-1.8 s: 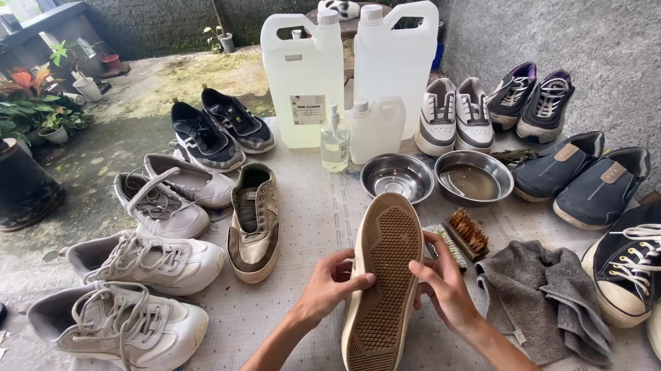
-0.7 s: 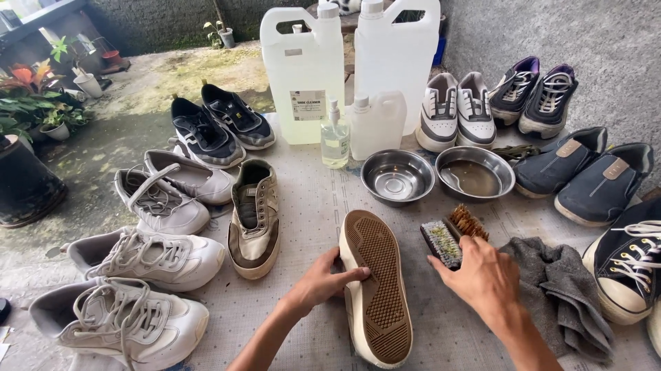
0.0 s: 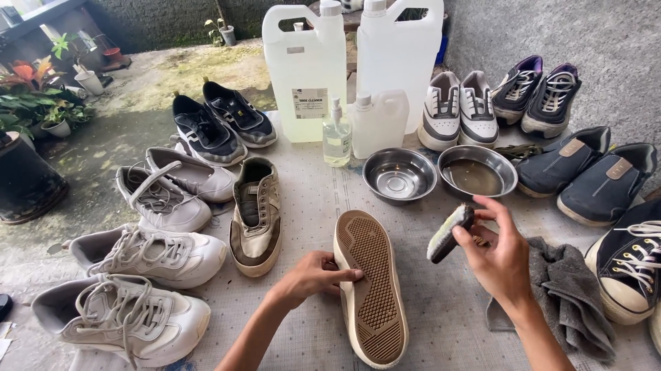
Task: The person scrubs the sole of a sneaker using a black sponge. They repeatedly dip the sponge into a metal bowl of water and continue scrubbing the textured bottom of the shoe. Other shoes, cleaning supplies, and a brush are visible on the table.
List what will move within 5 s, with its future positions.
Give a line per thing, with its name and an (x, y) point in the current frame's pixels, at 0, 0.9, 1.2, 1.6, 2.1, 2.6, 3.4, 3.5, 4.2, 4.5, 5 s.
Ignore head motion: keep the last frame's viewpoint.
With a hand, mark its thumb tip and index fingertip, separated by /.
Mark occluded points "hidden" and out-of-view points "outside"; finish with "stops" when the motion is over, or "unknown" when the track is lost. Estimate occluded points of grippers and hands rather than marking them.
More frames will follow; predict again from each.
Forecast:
sneaker with brown textured sole: (372, 285) (378, 295) (377, 294) (375, 292) (375, 294) (377, 298) stops
black sponge-like scrub brush: (450, 233) (483, 155) (463, 168) (461, 172) (473, 158) stops
left hand: (357, 278)/(354, 275) (365, 296)/(345, 235) (364, 296)/(345, 235) (363, 297)/(341, 236) (361, 296)/(341, 234) (364, 304)/(346, 242) stops
right hand: (456, 232)/(476, 196) (481, 172)/(483, 142) (470, 180)/(459, 157) (469, 184)/(462, 162) (474, 174)/(474, 139) (473, 176)/(482, 141) (470, 175)/(478, 142) (472, 174)/(478, 141) stops

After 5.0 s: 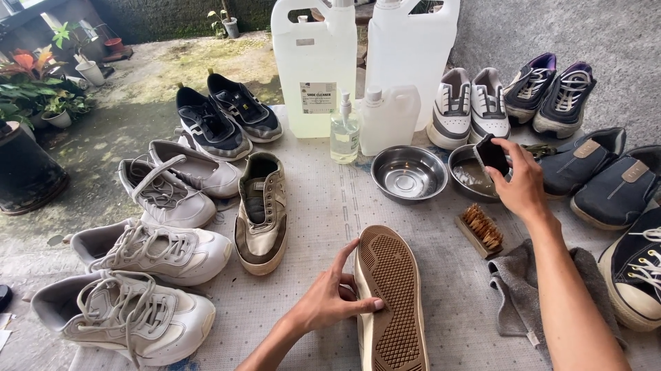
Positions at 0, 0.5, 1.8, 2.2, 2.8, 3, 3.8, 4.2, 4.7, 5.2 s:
black sponge-like scrub brush: (491, 156) (489, 154) (503, 144) (504, 142) (498, 152) (501, 144) (502, 141) (498, 142) (492, 147) (487, 157)
right hand: (490, 171)/(494, 141) (488, 166)/(491, 133) (505, 156)/(506, 127) (505, 160)/(504, 131) (504, 165)/(497, 138) (504, 158)/(500, 130) (502, 154)/(506, 125) (500, 155)/(501, 125) (498, 162)/(494, 136) (491, 169)/(489, 142)

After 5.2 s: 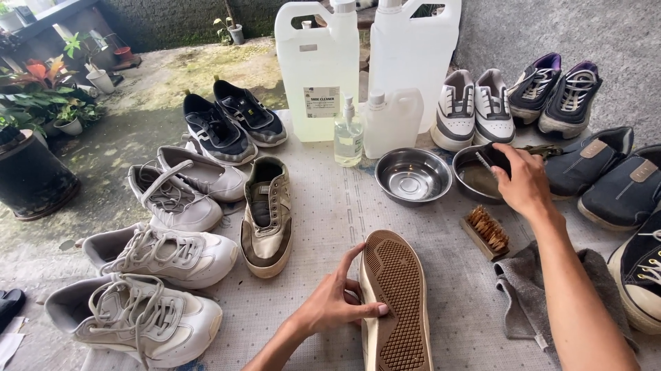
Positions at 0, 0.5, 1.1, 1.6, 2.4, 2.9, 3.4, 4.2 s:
sneaker with brown textured sole: (396, 303) (394, 304) (396, 305) (396, 304) (395, 304) (395, 304) (389, 308) (331, 338)
black sponge-like scrub brush: (494, 160) (494, 159) (498, 150) (498, 154) (497, 160) (499, 158) (508, 165) (515, 157)
left hand: (384, 310)/(364, 239) (380, 310)/(364, 241) (384, 312)/(364, 243) (385, 312)/(363, 241) (384, 311)/(364, 240) (385, 309)/(363, 239) (379, 312)/(369, 244) (323, 322)/(354, 287)
right hand: (498, 171)/(496, 145) (499, 170)/(498, 148) (504, 163)/(500, 139) (502, 166)/(500, 143) (499, 169)/(500, 148) (504, 168)/(500, 143) (512, 174)/(503, 150) (517, 169)/(517, 142)

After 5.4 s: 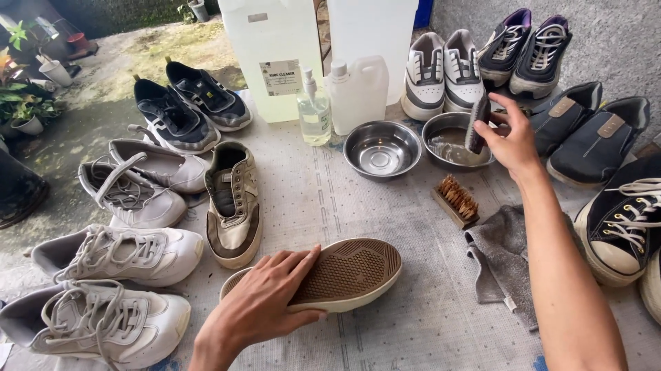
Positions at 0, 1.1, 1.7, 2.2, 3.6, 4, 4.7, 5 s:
sneaker with brown textured sole: (320, 278) (332, 288) (349, 296) (354, 294) (360, 290) (359, 293) (345, 302) (340, 302)
black sponge-like scrub brush: (478, 123) (484, 119) (473, 123) (473, 120) (468, 99) (453, 105) (432, 135) (465, 123)
left hand: (327, 317)/(315, 241) (312, 334)/(285, 277) (353, 358)/(323, 281) (332, 328)/(326, 288) (371, 350)/(329, 281) (316, 327)/(331, 287) (320, 356)/(346, 287) (311, 348)/(341, 286)
right hand: (478, 128)/(489, 96) (473, 138)/(491, 99) (451, 137)/(488, 98) (453, 134)/(484, 99) (448, 113)/(474, 77) (428, 120)/(454, 87) (413, 149)/(431, 106) (449, 134)/(465, 110)

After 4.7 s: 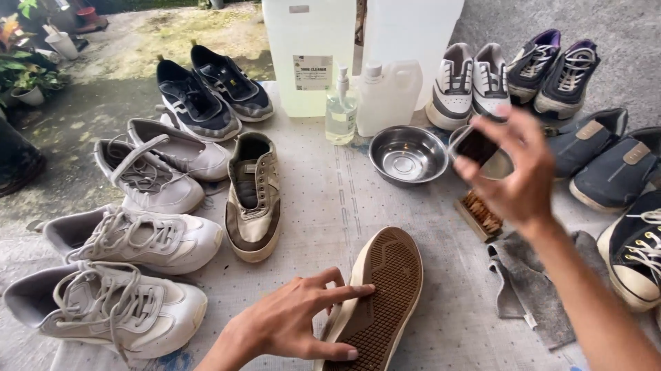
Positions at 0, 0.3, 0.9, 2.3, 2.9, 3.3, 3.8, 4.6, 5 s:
sneaker with brown textured sole: (377, 303) (372, 302) (363, 314) (368, 323) stops
black sponge-like scrub brush: (476, 145) (493, 138) (381, 238) (377, 241) (388, 231) (376, 243) (392, 229) (379, 247) (389, 235)
left hand: (355, 354)/(374, 288) (347, 345)/(369, 287) (342, 344)/(360, 303) (347, 346)/(362, 323) stops
right hand: (456, 157)/(477, 117) (476, 147)/(494, 126) (374, 270)/(369, 225) (363, 267)/(360, 229) (369, 251)/(373, 215) (367, 265)/(362, 237) (381, 237)/(385, 217) (370, 278)/(360, 238) (376, 261)/(374, 223)

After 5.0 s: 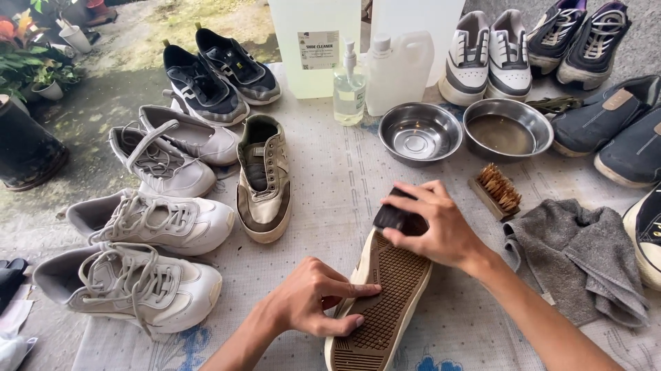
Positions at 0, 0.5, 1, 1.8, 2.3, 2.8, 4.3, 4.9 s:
black sponge-like scrub brush: (398, 211) (388, 223) (409, 207) (401, 212) (419, 206) (388, 229) (399, 200) (390, 210)
right hand: (385, 237)/(383, 200) (382, 254)/(370, 217) (392, 221)/(403, 194) (382, 230)/(391, 198) (402, 224)/(412, 192) (380, 260)/(367, 220) (382, 212)/(389, 195) (375, 227)/(377, 199)

